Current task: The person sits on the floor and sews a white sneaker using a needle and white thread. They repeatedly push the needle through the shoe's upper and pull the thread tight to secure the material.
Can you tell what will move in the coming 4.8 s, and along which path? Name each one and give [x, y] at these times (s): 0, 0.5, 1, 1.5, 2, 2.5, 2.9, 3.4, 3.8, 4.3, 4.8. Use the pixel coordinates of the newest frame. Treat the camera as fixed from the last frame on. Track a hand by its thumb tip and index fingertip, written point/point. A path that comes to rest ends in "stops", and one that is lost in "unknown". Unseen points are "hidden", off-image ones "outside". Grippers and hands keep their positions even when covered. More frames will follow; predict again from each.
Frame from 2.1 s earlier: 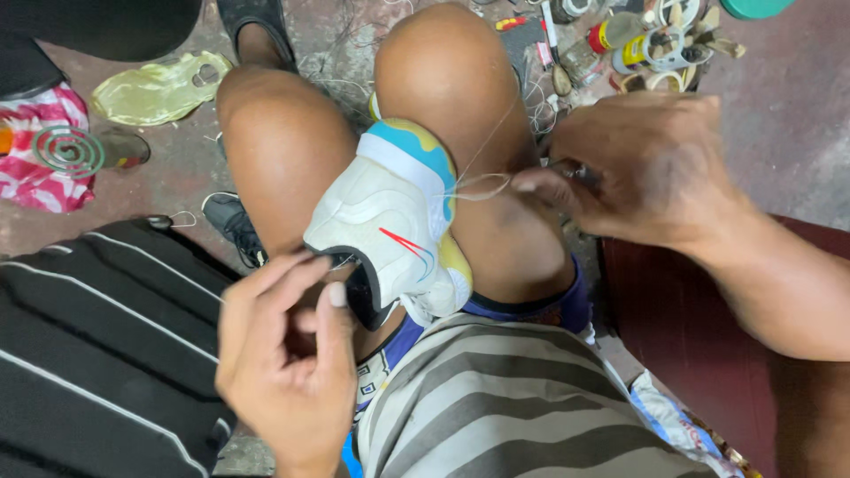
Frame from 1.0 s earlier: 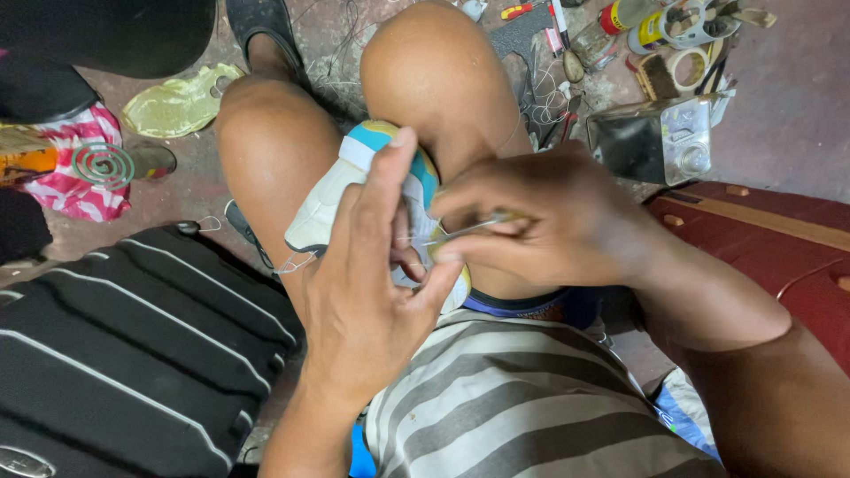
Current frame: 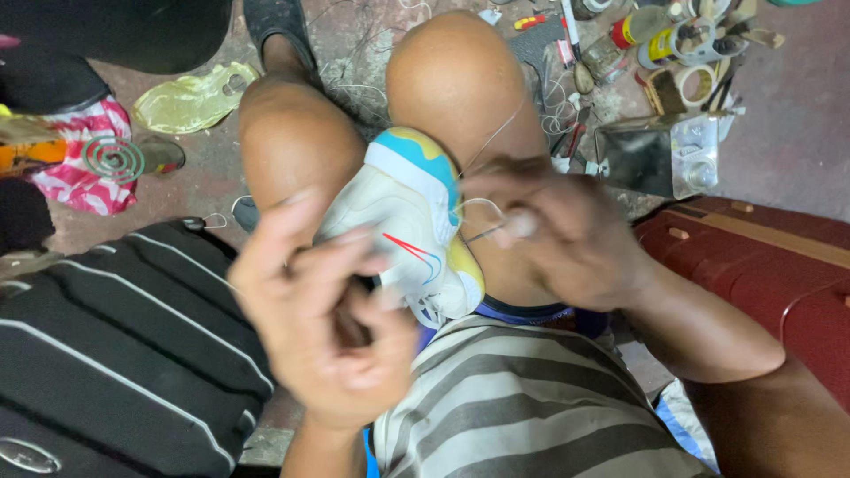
white sneaker with blue and yellow sole: [405, 223] [385, 228] [375, 223] [398, 226] [386, 223] [376, 211] [392, 214] [413, 236] [416, 248] [416, 244] [403, 227]
wooden-handled sewing awl: [511, 223] [469, 207] [464, 198] [519, 209] [500, 210] [393, 209] [531, 132] [629, 152] [556, 245] [533, 236] [523, 173]
white thread: [478, 206] [352, 273] [330, 280] [479, 204] [466, 211] [486, 139] [483, 163] [511, 195] [466, 261] [301, 261] [301, 261]
left hand: [385, 273]/[340, 215] [311, 292]/[296, 330] [247, 284]/[252, 287] [367, 257]/[365, 263] [360, 268]/[352, 264] [371, 265]/[366, 273] [408, 271]/[385, 254] [390, 261]/[401, 233] [392, 290]/[400, 244] [402, 286]/[407, 237] [407, 256]/[414, 232]
right hand: [499, 226]/[482, 189] [409, 256]/[418, 165] [406, 244]/[414, 153] [468, 266]/[471, 138] [462, 218]/[474, 224] [379, 225]/[404, 223] [532, 137]/[521, 152] [632, 161]/[603, 156] [512, 263]/[517, 237] [494, 257]/[503, 225] [516, 190]/[512, 178]

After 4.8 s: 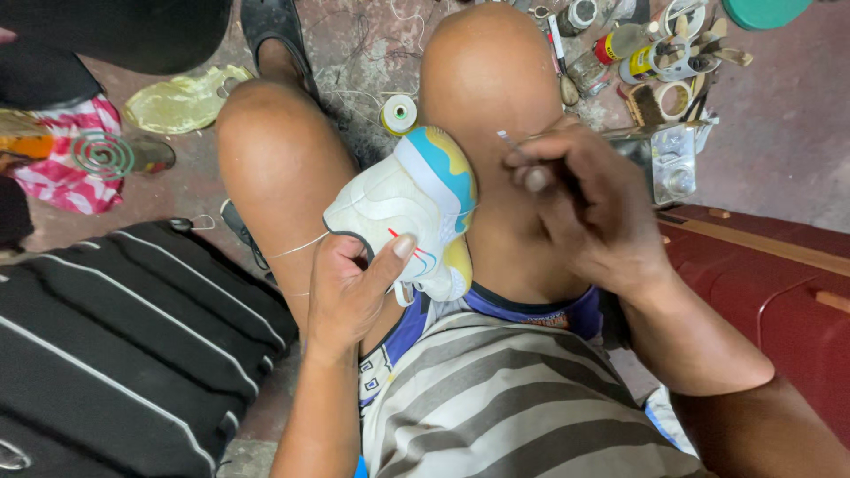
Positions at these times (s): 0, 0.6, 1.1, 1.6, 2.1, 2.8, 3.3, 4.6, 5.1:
white sneaker with blue and yellow sole: [405, 212] [397, 199] [394, 200] [398, 201] [395, 209] [422, 215] [407, 224] [377, 232] [367, 238]
wooden-handled sewing awl: [531, 157] [515, 191] [482, 209] [465, 190] [489, 187] [523, 182] [483, 189] hidden [564, 170]
white thread: [299, 247] [299, 247] [299, 247] [299, 247] [299, 247] [321, 239] [288, 272] [262, 275] [459, 190]
left hand: [410, 242]/[416, 219] [400, 229]/[408, 200] [403, 226]/[416, 208] [411, 228]/[415, 213] [415, 232]/[419, 237] [342, 292]/[294, 240] [355, 272]/[378, 264] [366, 254]/[376, 219] [351, 273]/[369, 270]
right hand: [524, 174]/[520, 161] [510, 201]/[509, 187] [484, 210]/[465, 190] [496, 223]/[468, 192] [441, 200]/[454, 195] [494, 191]/[503, 174] [485, 202]/[485, 187] [456, 240]/[451, 210] [508, 187]/[570, 164]

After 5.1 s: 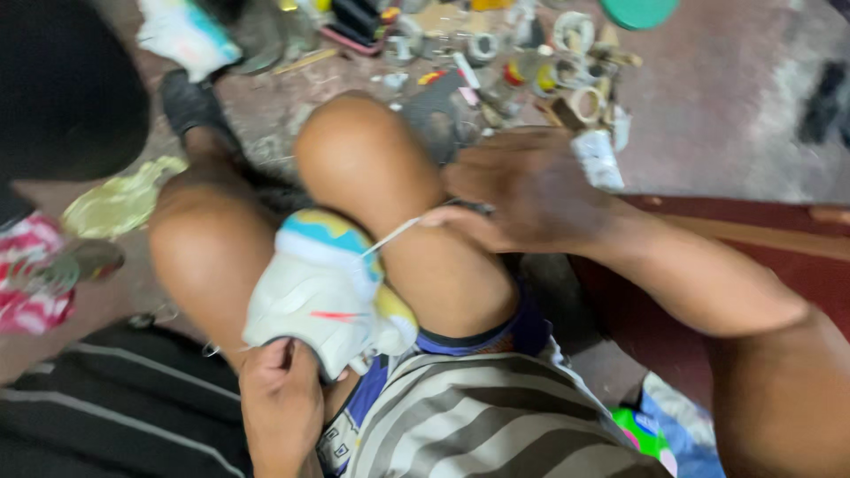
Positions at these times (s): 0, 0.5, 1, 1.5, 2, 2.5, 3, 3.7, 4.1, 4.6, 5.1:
white sneaker with blue and yellow sole: [323, 295] [316, 267] [304, 267] [306, 275] [306, 282] [321, 285] [322, 284] [318, 291] [315, 300] [339, 296] [344, 265]
wooden-handled sewing awl: [471, 206] [457, 232] [475, 247] [483, 151] [460, 245] [401, 253] [390, 249] [423, 235] [356, 275] [361, 266] [377, 166]
white thread: [392, 236] [400, 236] [374, 277] [404, 204] [407, 283] [300, 328] [269, 322] [402, 246] [402, 189] [422, 177] [262, 297]
left hand: [312, 332]/[330, 324] [407, 284]/[390, 265] [346, 302]/[337, 234] [414, 302]/[294, 213] [411, 304]/[296, 211] [291, 340]/[267, 349] [202, 363]/[184, 364] [264, 342]/[267, 377] [296, 333]/[295, 331] [327, 329]/[317, 358] [347, 287]/[325, 299]
right hand: [426, 230]/[476, 199] [430, 248]/[471, 222] [444, 273]/[446, 256] [456, 162]/[459, 154] [459, 253]/[454, 253] [377, 315]/[362, 225] [354, 297]/[341, 217] [402, 257]/[410, 241] [326, 290]/[336, 279] [338, 261]/[333, 260] [375, 185]/[384, 204]

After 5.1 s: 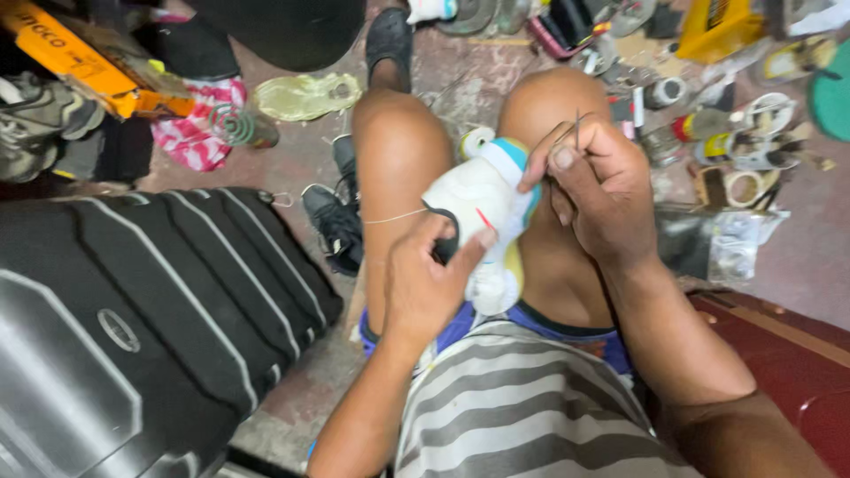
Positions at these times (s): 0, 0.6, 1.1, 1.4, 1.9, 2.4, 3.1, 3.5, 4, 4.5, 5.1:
white sneaker with blue and yellow sole: [485, 215] [495, 212] [481, 207] [485, 211] [478, 218] [505, 228] [501, 241] [510, 224] [518, 225] [481, 229] [516, 194]
wooden-handled sewing awl: [576, 135] [616, 245] [546, 210] [537, 203] [570, 210] [601, 217] [567, 230] [589, 220] [620, 205] [654, 188] [579, 236]
white thread: [396, 216] [585, 187] [585, 187] [585, 187] [585, 187] [449, 267] [389, 260] [396, 240] [409, 242] [561, 209] [536, 245]
left hand: [479, 233]/[453, 236] [494, 227]/[490, 219] [485, 232]/[483, 227] [492, 237]/[493, 231] [495, 248]/[478, 252] [404, 278]/[394, 273] [484, 262]/[508, 238] [481, 243]/[482, 265] [501, 247]/[497, 263] [445, 271]/[449, 257] [543, 217]/[544, 201]
right hand: [567, 150]/[561, 171] [591, 236]/[587, 213] [565, 227]/[542, 198] [560, 224]/[544, 200] [523, 210]/[538, 205] [574, 217]/[584, 207] [571, 249]/[586, 232] [569, 220]/[557, 208] [539, 252]/[560, 222] [609, 197]/[684, 192] [574, 277]/[595, 239]

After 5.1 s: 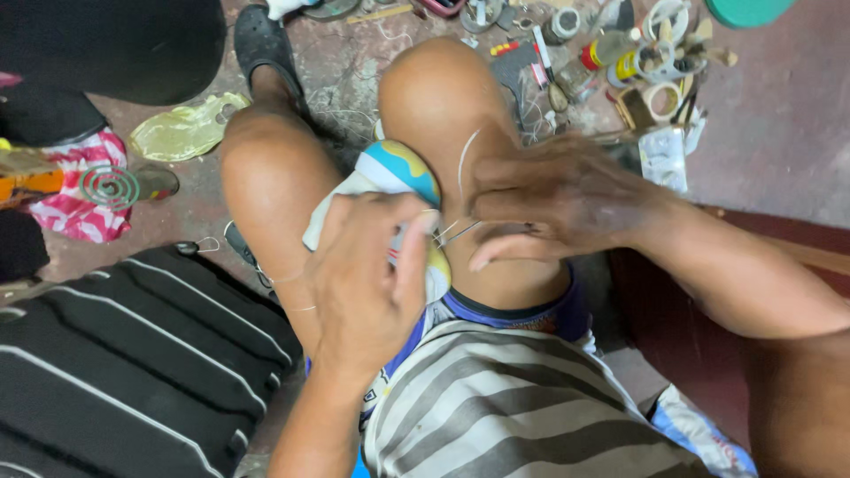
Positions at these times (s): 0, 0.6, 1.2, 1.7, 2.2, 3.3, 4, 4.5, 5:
white sneaker with blue and yellow sole: [385, 206] [385, 221] [364, 211] [356, 216] [373, 220] [373, 220] [356, 240] [359, 240] [393, 205]
wooden-handled sewing awl: [478, 220] [478, 209] [430, 227] [475, 215] [531, 200] [507, 199] [393, 220] [412, 185] [575, 135]
white thread: [449, 228] [434, 228] [403, 233] [431, 251] [465, 198] [331, 266] [443, 143] [317, 272] [496, 141]
left hand: [424, 221]/[416, 207] [383, 233]/[384, 166] [457, 258]/[384, 157] [458, 282]/[345, 158] [331, 268]/[278, 222] [347, 252]/[309, 280] [347, 270]/[341, 279] [275, 299]/[274, 289] [392, 227]/[376, 223]
right hand: [483, 266]/[494, 219] [482, 239]/[478, 198] [433, 245]/[431, 215] unknown

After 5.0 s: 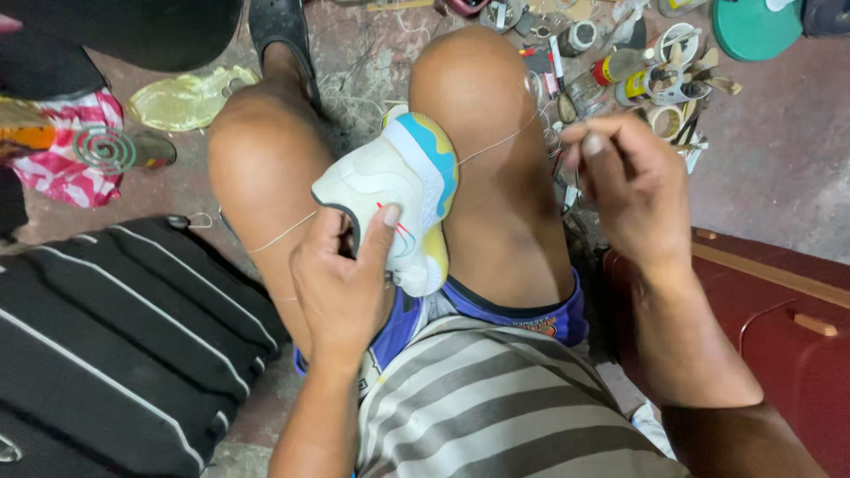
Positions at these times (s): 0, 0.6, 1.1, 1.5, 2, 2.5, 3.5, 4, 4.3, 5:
white sneaker with blue and yellow sole: [394, 197] [401, 179] [390, 178] [401, 180] [413, 191] [411, 194] [430, 202] [426, 199] [412, 198] [410, 204]
wooden-handled sewing awl: [582, 139] [512, 217] [455, 198] [452, 192] [514, 195] [526, 199] [514, 202] [507, 203] [478, 207] [514, 199]
white thread: [502, 141] [514, 147] [514, 147] [514, 147] [514, 147] [307, 240] [333, 236] [314, 247] [303, 249] [506, 188]
left hand: [392, 218]/[376, 214] [397, 202]/[389, 172] [404, 212]/[400, 184] [416, 217]/[417, 200] [350, 265]/[311, 239] [372, 232]/[379, 219] [412, 242]/[410, 244] [402, 248]/[395, 259] [403, 254]/[402, 234] [393, 257]/[408, 231]
right hand: [586, 139]/[566, 135] [484, 206]/[462, 185] [480, 212]/[453, 187] [464, 208]/[465, 194] [481, 191]/[499, 183] [492, 196]/[510, 188] [496, 230]/[496, 215] [478, 221]/[525, 193] [479, 224]/[500, 209] [487, 220]/[541, 202]

